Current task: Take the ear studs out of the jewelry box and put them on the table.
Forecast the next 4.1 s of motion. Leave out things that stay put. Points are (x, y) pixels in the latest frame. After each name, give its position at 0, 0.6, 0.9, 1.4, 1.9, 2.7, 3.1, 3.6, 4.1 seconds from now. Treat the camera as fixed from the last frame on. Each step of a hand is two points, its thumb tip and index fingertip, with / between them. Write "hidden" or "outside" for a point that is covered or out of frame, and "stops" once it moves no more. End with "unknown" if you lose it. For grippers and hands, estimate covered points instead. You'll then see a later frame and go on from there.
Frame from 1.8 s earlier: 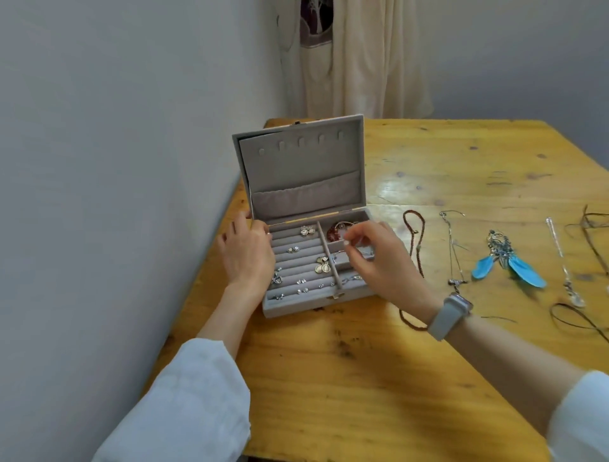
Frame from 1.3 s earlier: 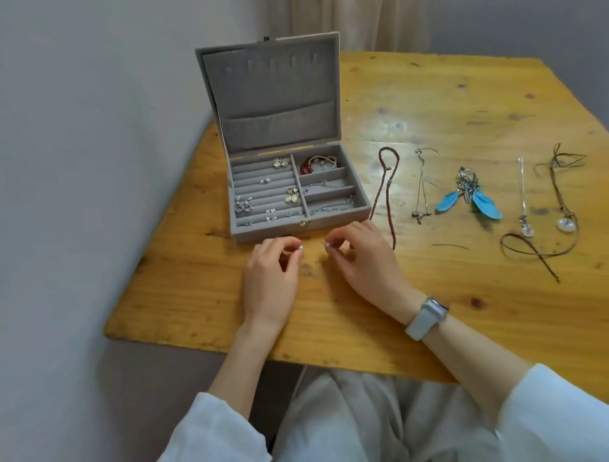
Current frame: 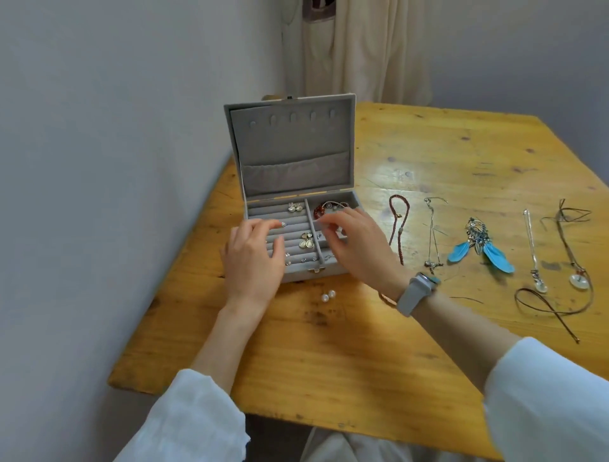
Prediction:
gold flower stud earring: (291, 208) (292, 205) (304, 219) (326, 244) (352, 274) (366, 295) stops
gold flower stud earring: (299, 207) (302, 204) (326, 205) (350, 272) (381, 285) (375, 289) (376, 291) stops
left hand: (280, 237)/(280, 222) (292, 201)/(290, 189) (295, 199)/(294, 195) (298, 201)/(297, 195) (352, 281)/(353, 266) (364, 293)/(366, 285) (366, 295)/(368, 281) (294, 246)/(297, 232) (265, 229)/(266, 218)
right hand: (327, 230)/(320, 223) (302, 199)/(302, 193) (326, 208)/(328, 200) (349, 279)/(345, 266) (380, 290)/(381, 278) (378, 293)/(377, 280) (380, 294)/(373, 278) (347, 239)/(338, 232) (279, 220)/(277, 212)

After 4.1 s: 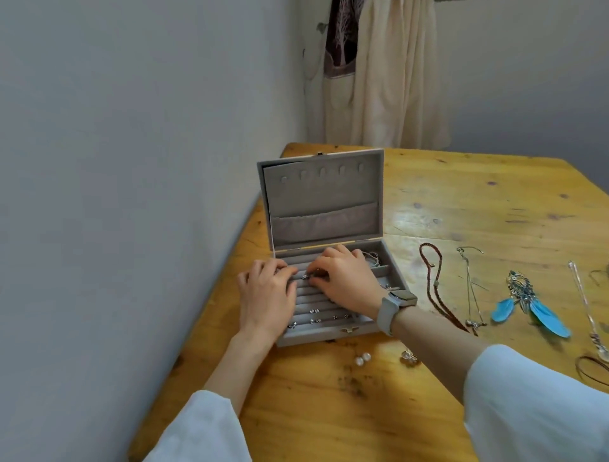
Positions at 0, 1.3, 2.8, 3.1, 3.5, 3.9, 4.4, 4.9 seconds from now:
small jeweled stud earring: (295, 276) hidden hidden hidden hidden hidden (448, 358) (448, 358)
small jeweled stud earring: (308, 275) (468, 347) hidden (450, 349) stops
silver drop earring: (285, 306) (285, 306) (285, 306) (287, 299) (279, 296) (285, 313) (352, 411) (333, 400)
silver drop earring: (293, 305) (293, 305) (293, 305) (293, 301) (313, 302) (353, 330) (362, 402) (361, 399)
left hand: (293, 280)/(294, 268) (460, 348)/(458, 339) (276, 299)/(275, 285) (282, 290)/(287, 275) (289, 287)/(285, 283) (301, 298)/(304, 299) (348, 395)/(352, 400) (333, 387)/(336, 391)
right hand: (307, 271)/(304, 262) (471, 349)/(467, 337) (341, 294)/(333, 288) (294, 290)/(288, 282) (306, 283)/(305, 283) (355, 316)/(353, 317) (365, 396)/(361, 393) (367, 396)/(365, 397)

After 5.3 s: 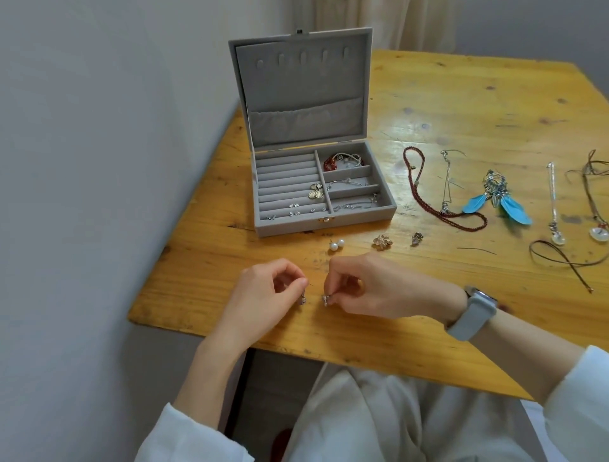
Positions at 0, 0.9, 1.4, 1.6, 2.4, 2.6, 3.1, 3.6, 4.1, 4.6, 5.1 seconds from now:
silver drop earring: (326, 300) (320, 297) (331, 283) stops
cream teardrop earring: (312, 192) (312, 192) (312, 192) (312, 192) (312, 192) (312, 192) (335, 247) (368, 328) (368, 292) stops
cream teardrop earring: (319, 191) (319, 191) (319, 191) (319, 191) (317, 191) (318, 191) (349, 251) (394, 341) (376, 290) (376, 284) (376, 284)
left hand: (307, 278)/(309, 284) (301, 268)/(308, 263) (318, 291)/(321, 282) (323, 293)/(324, 285) (297, 180)/(302, 172) (310, 181)/(314, 169) (315, 183)/(314, 183) (372, 311)/(373, 315) (369, 277)/(370, 274) (341, 236)/(343, 230) (272, 206)/(273, 194)
right hand: (332, 297)/(328, 295) (326, 287)/(322, 289) (337, 269)/(338, 274) (334, 270)/(333, 274) (317, 183)/(313, 174) (316, 185)/(317, 183) (353, 186)/(350, 184) (386, 323)/(384, 325) (369, 273)/(365, 275) (369, 244)/(359, 240) (295, 196)/(285, 195)

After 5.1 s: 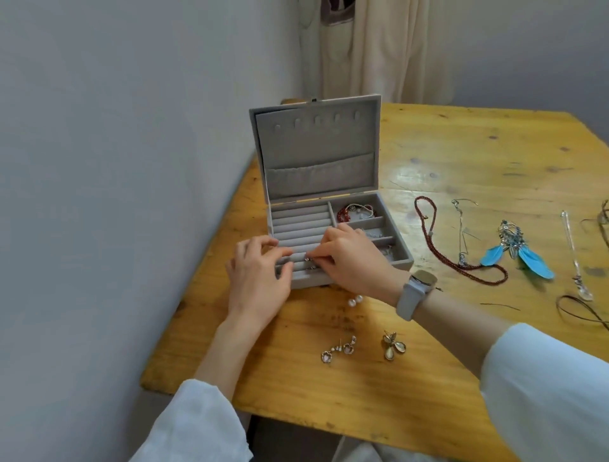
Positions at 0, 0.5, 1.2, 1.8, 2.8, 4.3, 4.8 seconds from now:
tiny crystal stud earring: (308, 262) (308, 264) (397, 322) (429, 341) stops
tiny crystal stud earring: (307, 258) (318, 261) (420, 321) (436, 340) stops
small metal stud earring: (285, 272) (285, 272) (285, 272) (285, 272) (285, 272) (371, 302) (457, 334)
small metal stud earring: (290, 272) (290, 272) (290, 272) (290, 272) (290, 272) (414, 293) (467, 333)
left hand: (288, 259)/(289, 247) (308, 257)/(312, 249) (402, 321)/(402, 319) (435, 334)/(433, 329) (273, 268)/(278, 258) (374, 297)/(377, 297) (467, 327)/(464, 322)
right hand: (312, 250)/(301, 248) (316, 252)/(319, 254) (415, 318)/(417, 322) (436, 334)/(431, 330) (321, 257)/(309, 251) (410, 289)/(411, 289) (467, 332)/(465, 328)

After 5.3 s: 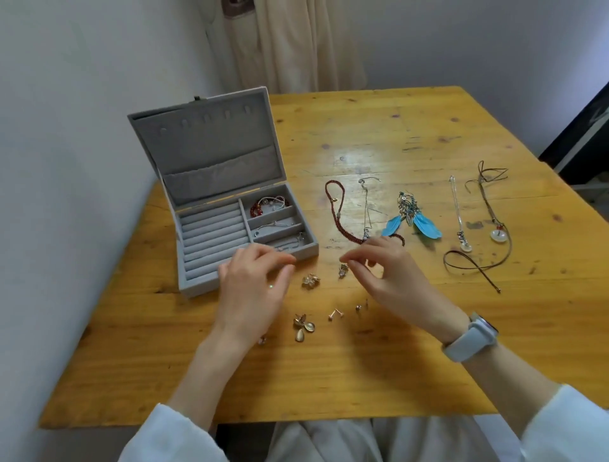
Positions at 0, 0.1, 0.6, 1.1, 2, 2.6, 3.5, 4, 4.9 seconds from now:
small silver stud earring: hidden hidden hidden (224, 265) (365, 287) (387, 298) hidden hidden (390, 298)
small silver stud earring: (223, 267) (223, 267) (221, 268) (240, 257) (391, 290) (392, 300) hidden hidden (394, 297)
tiny thin stud earring: (240, 260) (240, 260) (240, 260) (240, 260) (240, 260) (240, 260) (240, 260) (242, 258) (366, 297)
tiny thin stud earring: hidden hidden hidden hidden hidden hidden (243, 257) (247, 255) (400, 280)
left hand: (294, 264)/(297, 254) (244, 260)/(247, 251) (199, 277)/(203, 264) (219, 263)/(230, 254) (368, 280)/(366, 278) (388, 289)/(387, 282) (216, 269)/(225, 259) (241, 252)/(250, 243) (368, 294)/(373, 295)
right hand: (346, 262)/(337, 258) (311, 251)/(302, 249) (219, 257)/(214, 257) (238, 252)/(241, 254) (386, 290)/(387, 291) (393, 292)/(389, 290) (247, 249)/(239, 246) (247, 249)/(249, 251) (398, 282)/(397, 283)

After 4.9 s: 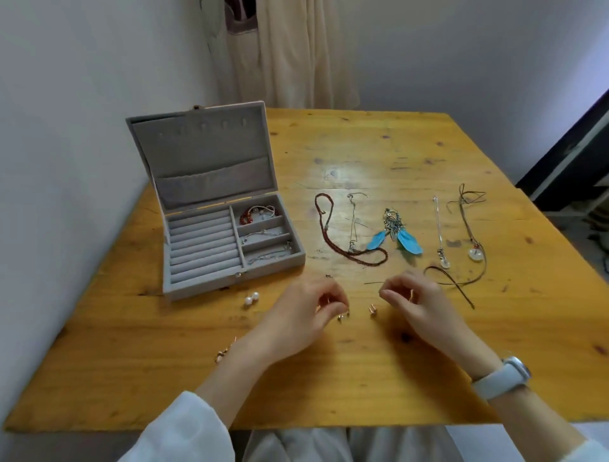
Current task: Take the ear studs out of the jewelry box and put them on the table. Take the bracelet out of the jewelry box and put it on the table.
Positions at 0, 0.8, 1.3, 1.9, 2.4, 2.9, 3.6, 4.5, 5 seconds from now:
tiny thin stud earring: (347, 307) (396, 305) hidden hidden hidden (392, 306) stops
tiny thin stud earring: (381, 291) (405, 306) hidden hidden hidden (404, 301) (404, 301) (404, 301) hidden
cord bracelet with red beads: (257, 213) (257, 213) (257, 213) (257, 213) (257, 207) (304, 172) (394, 196) (510, 328) hidden
red bead bracelet: (256, 216) (256, 216) (256, 216) (256, 216) (256, 216) (265, 211) (294, 173) (473, 340) (476, 330)
left hand: (350, 303)/(355, 305) (398, 301)/(403, 291) (370, 271)/(372, 259) (238, 230)/(224, 212) (239, 230)/(224, 212) (248, 206)/(237, 207) (264, 148)/(278, 144) (482, 326)/(476, 308) (501, 349)/(481, 295)
right hand: (380, 294)/(378, 295) (404, 301)/(401, 299) (395, 283)/(387, 279) (281, 205)/(276, 204) (266, 190)/(264, 193) (310, 164)/(307, 162) (396, 184)/(396, 176) (517, 308)/(505, 297) (514, 343)/(502, 294)

